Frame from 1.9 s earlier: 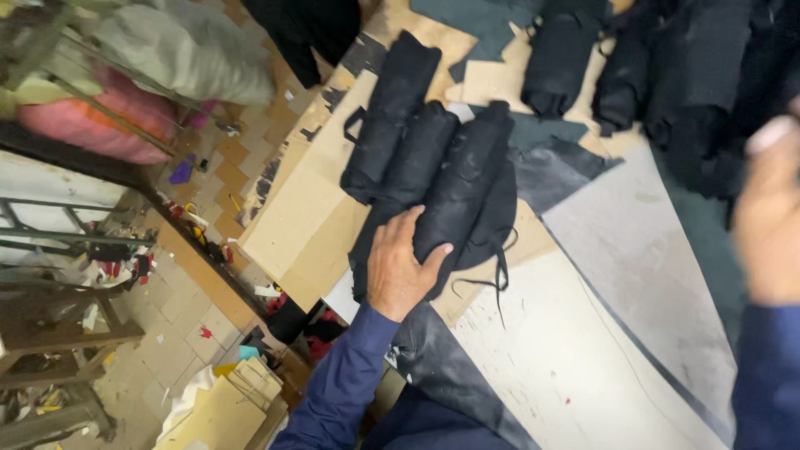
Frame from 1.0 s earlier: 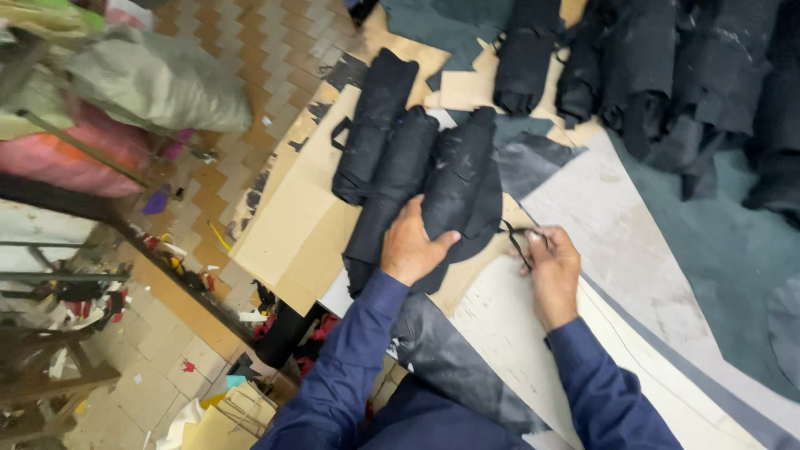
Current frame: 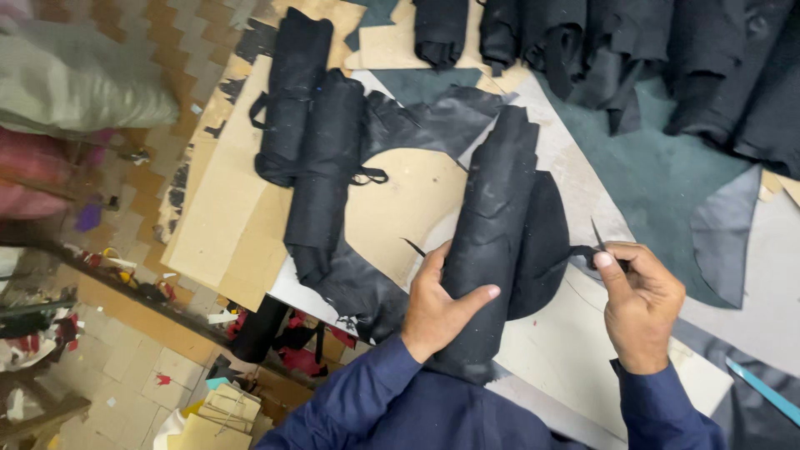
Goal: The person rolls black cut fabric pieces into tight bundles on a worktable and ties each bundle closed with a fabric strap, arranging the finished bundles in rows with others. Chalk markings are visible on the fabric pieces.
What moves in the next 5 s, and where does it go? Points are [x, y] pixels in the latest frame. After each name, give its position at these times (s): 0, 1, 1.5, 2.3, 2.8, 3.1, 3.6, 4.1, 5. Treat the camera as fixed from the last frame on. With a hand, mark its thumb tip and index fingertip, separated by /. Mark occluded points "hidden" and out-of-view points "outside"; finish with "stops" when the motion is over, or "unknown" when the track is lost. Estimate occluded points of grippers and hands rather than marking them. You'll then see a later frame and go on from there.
black fabric roll: [491, 244] [534, 279] [523, 274] [533, 286] [531, 279] stops
thin black fabric strap: [588, 252] [650, 315] [658, 332] [560, 272] [554, 262] [566, 265] [560, 263] [555, 260] [515, 263]
left hand: [492, 288]/[462, 240] [582, 285]/[593, 271] [538, 292]/[564, 265] [563, 286]/[566, 276] [551, 251]/[566, 270] [558, 251]/[578, 264] [553, 246]/[570, 263] [547, 242]/[568, 259] [510, 270]/[517, 263]
right hand: [597, 256]/[595, 252] [728, 316]/[755, 301] [720, 324]/[721, 319] [554, 261]/[559, 267] [543, 293]/[560, 269] [570, 285]/[566, 274] [586, 279]/[578, 264] [561, 292]/[567, 265] [615, 264]/[615, 261]

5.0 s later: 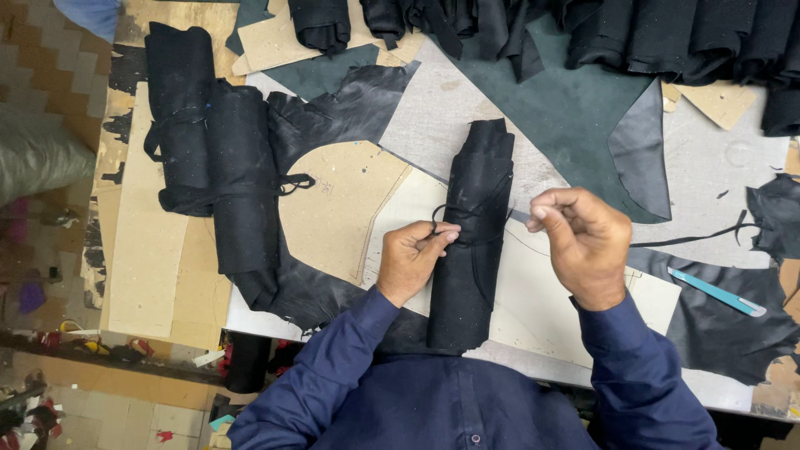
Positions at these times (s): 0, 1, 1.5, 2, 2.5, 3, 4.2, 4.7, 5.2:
thin black fabric strap: [452, 229] [475, 223] [467, 229] [478, 244] [460, 245] [455, 247] [450, 251] [462, 252] [456, 243]
left hand: [452, 236]/[457, 228] [483, 230]/[469, 234] [472, 240]/[464, 240] [465, 231]/[459, 229] [435, 217]/[448, 233] [438, 218]/[449, 238] [434, 230]/[445, 221] [458, 259]/[457, 255] [451, 245]/[452, 245]
right hand: [537, 206]/[536, 203] [487, 221]/[493, 210] [485, 244]/[482, 225] [488, 266]/[485, 235] [473, 264]/[476, 236] [487, 256]/[474, 235] [458, 274]/[464, 263] [466, 256]/[461, 246] [464, 257]/[460, 235]

